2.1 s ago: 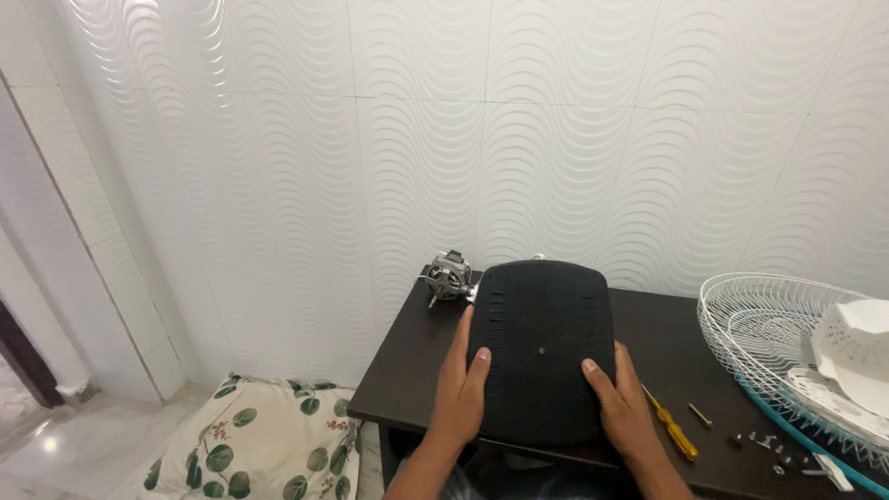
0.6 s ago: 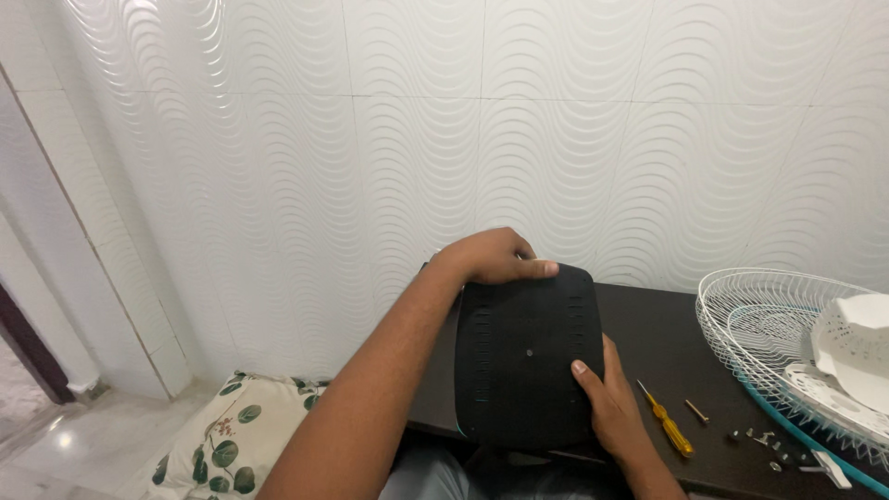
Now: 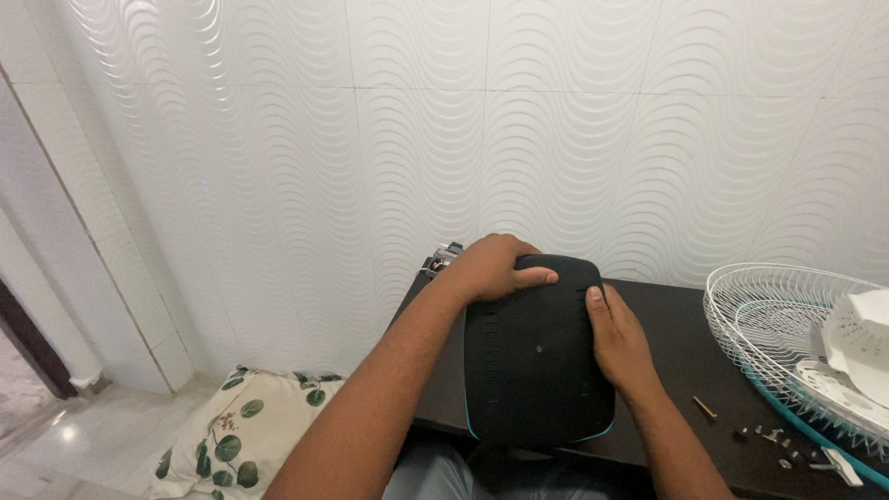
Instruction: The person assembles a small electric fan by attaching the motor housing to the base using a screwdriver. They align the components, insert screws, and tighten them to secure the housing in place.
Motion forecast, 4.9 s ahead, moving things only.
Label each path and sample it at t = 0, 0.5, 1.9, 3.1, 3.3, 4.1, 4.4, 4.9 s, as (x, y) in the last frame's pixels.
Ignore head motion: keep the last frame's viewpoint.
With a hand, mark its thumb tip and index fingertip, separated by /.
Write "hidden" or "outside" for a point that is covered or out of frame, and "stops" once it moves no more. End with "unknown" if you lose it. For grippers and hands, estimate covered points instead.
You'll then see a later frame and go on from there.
black fan base with teal rim: (539, 349) (538, 348) (527, 327) (518, 322) (523, 322) (541, 326) (540, 324) (549, 336)
left hand: (556, 282)/(539, 271) (538, 283)/(523, 249) (484, 318)/(476, 304) (468, 320)/(471, 332) (451, 315)/(459, 315) (511, 357)/(487, 337) (511, 358)/(495, 343) (514, 364)/(502, 353)
right hand: (594, 288)/(579, 294) (595, 301)/(593, 284) (586, 343)/(573, 336) (589, 345)/(571, 344) (582, 349)/(571, 340) (573, 352)/(585, 345) (570, 351)/(587, 347) (586, 349)/(594, 342)

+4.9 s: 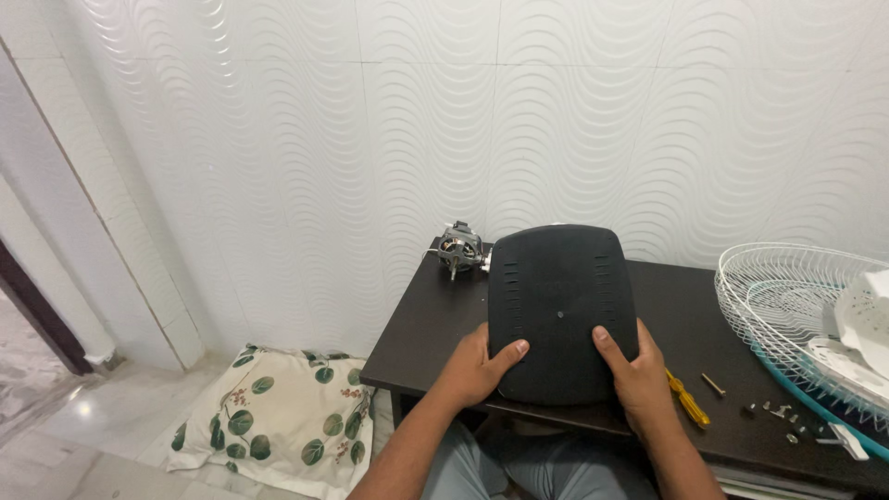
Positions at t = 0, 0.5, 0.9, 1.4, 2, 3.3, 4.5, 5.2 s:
left hand: (524, 344)/(512, 333) (533, 270)/(509, 238) (512, 268)/(495, 245) (504, 320)/(493, 310) (503, 331)/(497, 333) (522, 302)/(487, 263) (508, 307)/(483, 279) (511, 305)/(487, 278)
right hand: (597, 328)/(605, 321) (594, 330)/(601, 322) (608, 337)/(624, 318) (624, 321)/(640, 328) (627, 318)/(632, 331) (642, 327)/(653, 309) (795, 434)/(799, 418) (736, 404)/(743, 393)

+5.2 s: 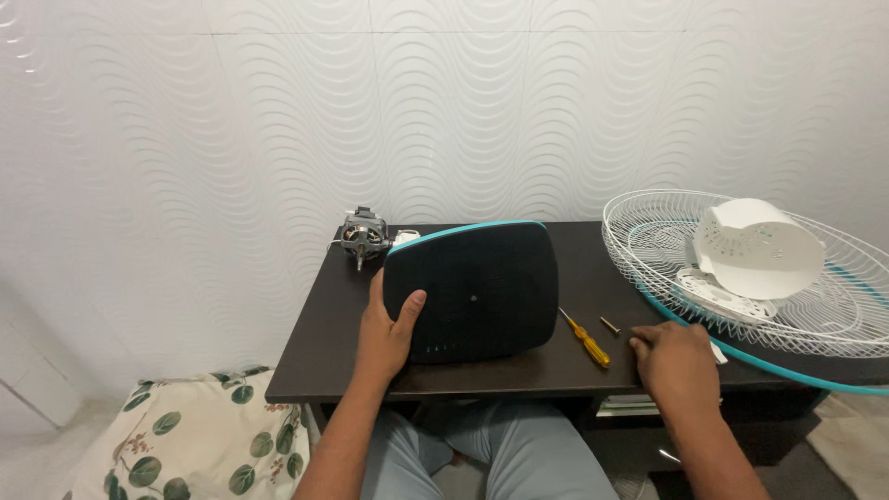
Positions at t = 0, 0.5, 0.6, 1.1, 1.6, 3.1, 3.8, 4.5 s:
black rubber foot with screw: (638, 332) (635, 323) (635, 321) (573, 316) (551, 326) stops
right hand: (632, 342)/(636, 331) (640, 329)/(638, 326) (648, 318)/(630, 315) (583, 318)/(570, 314) (553, 331)/(554, 325) (544, 337)/(554, 302) (549, 333)/(555, 307) (542, 328)/(546, 305)

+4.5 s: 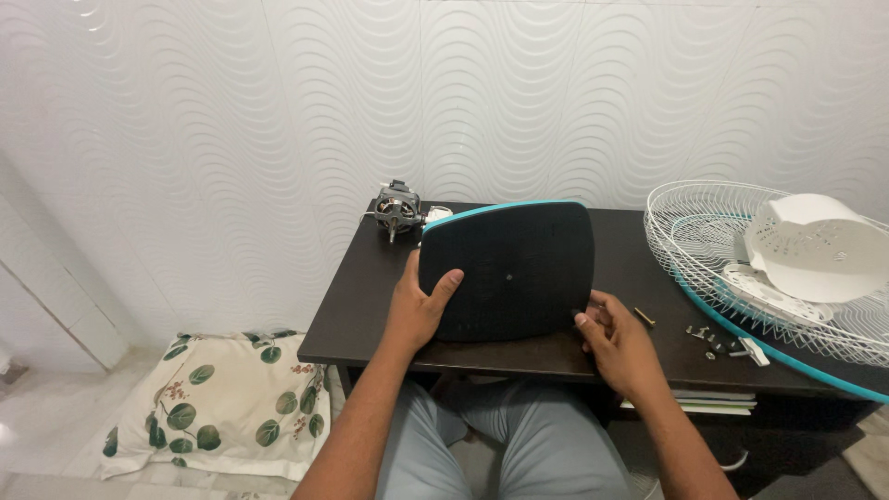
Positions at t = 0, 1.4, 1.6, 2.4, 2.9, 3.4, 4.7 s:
yellow screwdriver: hidden (624, 325) (634, 330) (615, 353) (607, 350) stops
right hand: (576, 317)/(581, 295) (628, 343)/(639, 336) (643, 353)/(650, 345) (613, 369)/(619, 347) (610, 366)/(619, 345) (610, 366)/(618, 344) (628, 349)/(624, 347)

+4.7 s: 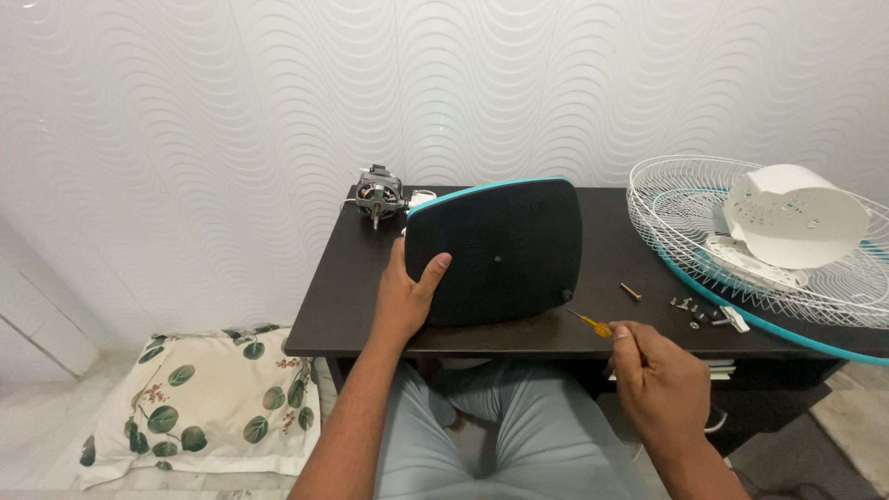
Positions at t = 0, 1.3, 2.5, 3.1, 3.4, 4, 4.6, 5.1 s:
left hand: (448, 255)/(427, 245) (449, 255)/(428, 245) (449, 254)/(428, 243) (448, 253)/(428, 248) (450, 253)/(427, 244) (448, 254)/(427, 243) (464, 265)/(429, 240) (464, 267)/(430, 236)
right hand: (618, 326)/(614, 324) (598, 344)/(603, 324) (592, 346)/(597, 328) (586, 346)/(590, 327) (590, 346)/(592, 324) (584, 338)/(592, 322) (593, 343)/(614, 333) (600, 339)/(619, 322)

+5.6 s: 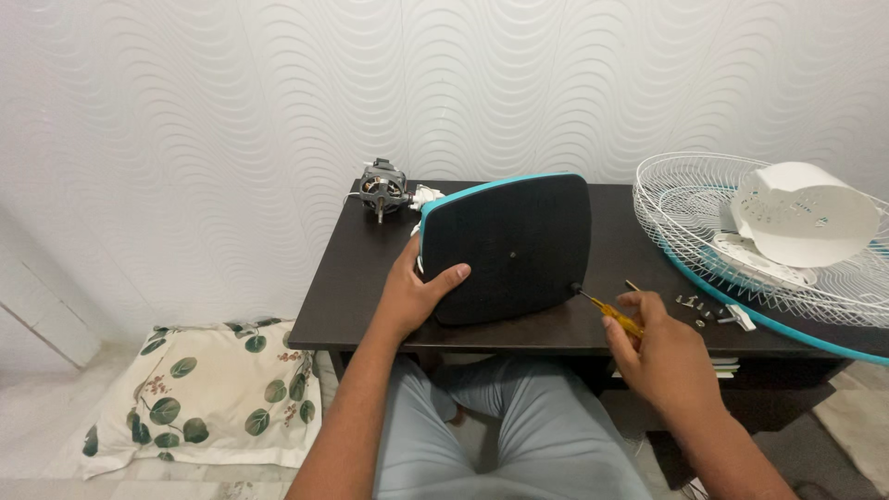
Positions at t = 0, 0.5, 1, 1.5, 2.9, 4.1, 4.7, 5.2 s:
left hand: (469, 269)/(445, 226) (467, 276)/(458, 246) stops
right hand: (609, 323)/(630, 308) (617, 311)/(628, 313) (617, 318)/(628, 307) (615, 318)/(627, 308) (614, 309)/(626, 300) (616, 307)/(619, 316) (619, 341)/(605, 301) (606, 310)/(605, 315)

